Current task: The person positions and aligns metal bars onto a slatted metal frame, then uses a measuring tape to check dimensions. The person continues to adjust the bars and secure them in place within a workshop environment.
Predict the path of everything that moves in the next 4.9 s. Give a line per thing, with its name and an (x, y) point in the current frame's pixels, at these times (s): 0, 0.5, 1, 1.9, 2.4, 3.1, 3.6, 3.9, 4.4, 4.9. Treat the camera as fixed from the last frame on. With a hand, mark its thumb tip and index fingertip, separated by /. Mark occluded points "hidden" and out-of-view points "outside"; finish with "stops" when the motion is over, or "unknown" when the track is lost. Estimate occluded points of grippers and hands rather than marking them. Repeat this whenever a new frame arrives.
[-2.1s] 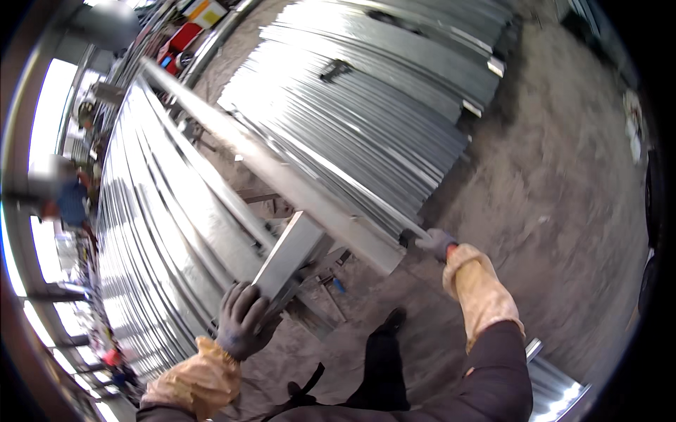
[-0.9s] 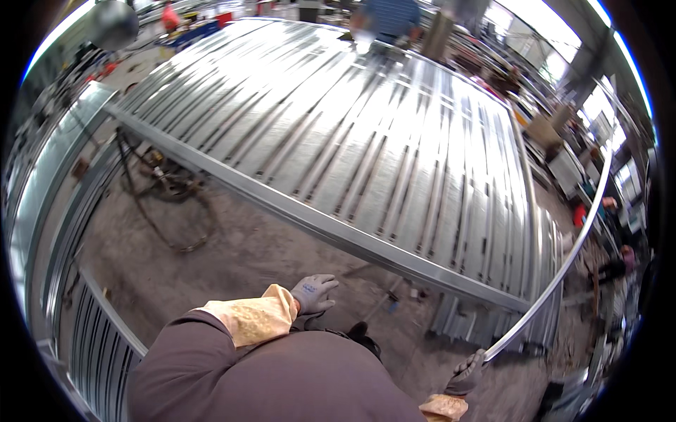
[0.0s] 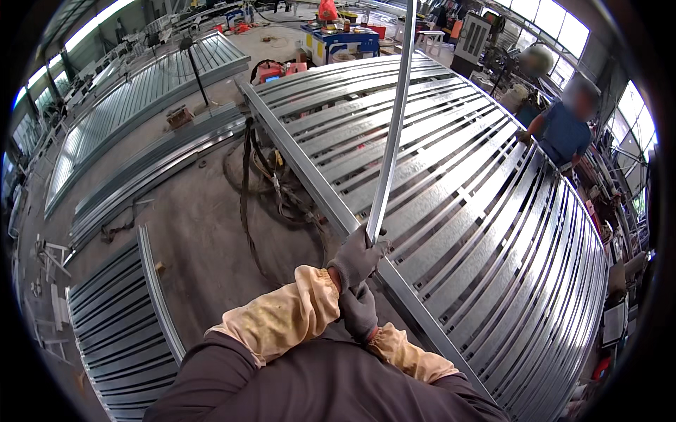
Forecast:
long narrow square metal bar: (399, 111) (406, 83) (384, 70) (371, 74) (371, 81) (344, 98) (338, 101) stops
left hand: (389, 241)/(384, 232) (373, 177)/(372, 168) (318, 134)/(323, 126) (317, 120)/(323, 115) (312, 125)/(316, 118) (313, 122)/(311, 121) (313, 121)/(309, 119) (313, 123)/(310, 120) (273, 137)/(286, 124) (275, 142)/(292, 128)
right hand: (340, 290)/(338, 283) (323, 214)/(323, 207) (341, 196)/(353, 190) (335, 202)/(346, 197) (334, 202)/(346, 197) (336, 199)/(348, 194) stops

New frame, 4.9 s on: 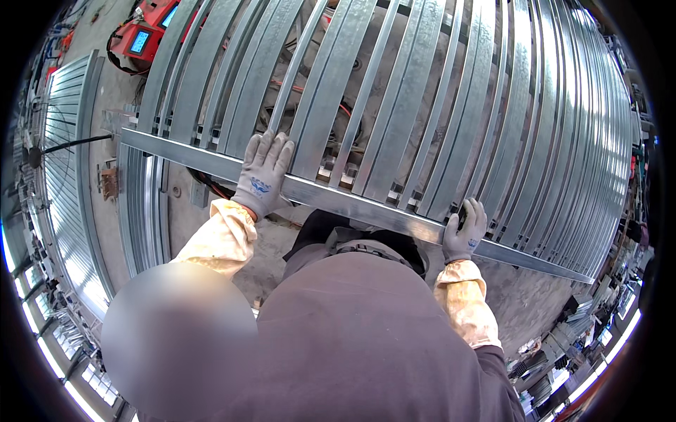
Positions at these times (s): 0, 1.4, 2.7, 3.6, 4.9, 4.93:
handheld welding gun with cable: hidden hidden outside outside (605, 307) (608, 303)
left hand: (285, 184)/(287, 141) (197, 155)/(191, 160) (345, 404)/outside (320, 416)/(330, 398) (531, 269)/(541, 263) (532, 268)/(540, 261)
right hand: (457, 217)/(467, 201) (479, 234)/(486, 225) (280, 356)/(271, 345) (407, 391)/(380, 375) (606, 318)/(608, 297) (609, 314)/(610, 292)

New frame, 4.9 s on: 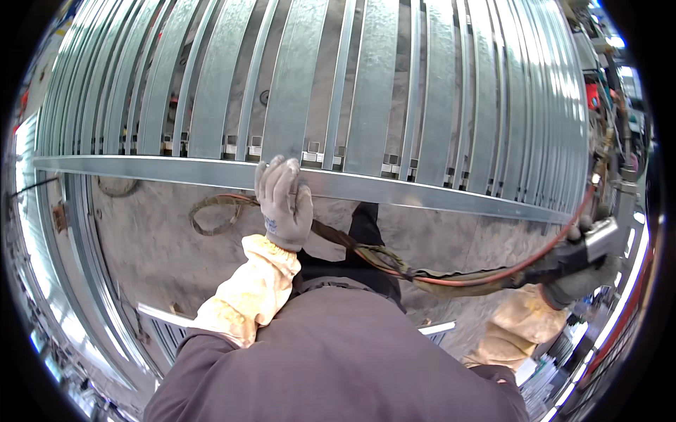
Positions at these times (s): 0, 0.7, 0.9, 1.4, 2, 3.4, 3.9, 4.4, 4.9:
handheld welding gun with cable: (600, 232) (576, 134) (519, 89) (567, 117) (550, 60) (504, 24) (507, 24) (584, 80) (497, 40)
left hand: (299, 188)/(296, 166) (294, 177)/(287, 155) (291, 179)/(281, 159) (293, 178)/(285, 161) (298, 177)/(285, 164) (319, 172)/(293, 146) (320, 167)/(294, 139) (309, 186)/(290, 181) (320, 176)/(303, 173)
right hand: (612, 260)/(598, 206) (591, 155)/(562, 118) (548, 127)/(515, 95) (576, 116)/(534, 80) (559, 53)/(503, 33) (530, 38)/(489, 35) (533, 42)/(501, 39) (564, 73)/(537, 58) (511, 59)/(487, 57)

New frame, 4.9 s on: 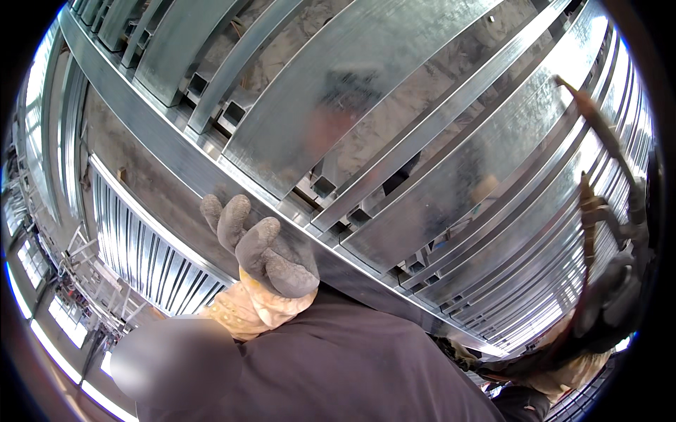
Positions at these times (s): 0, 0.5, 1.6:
handheld welding gun with cable: (625, 258) (535, 267) (539, 249)
left hand: (309, 234)/(280, 235) (303, 230)/(275, 191) (327, 221)/(283, 175)
right hand: (614, 299)/(602, 249) (543, 319)/(531, 248) (549, 302)/(536, 232)

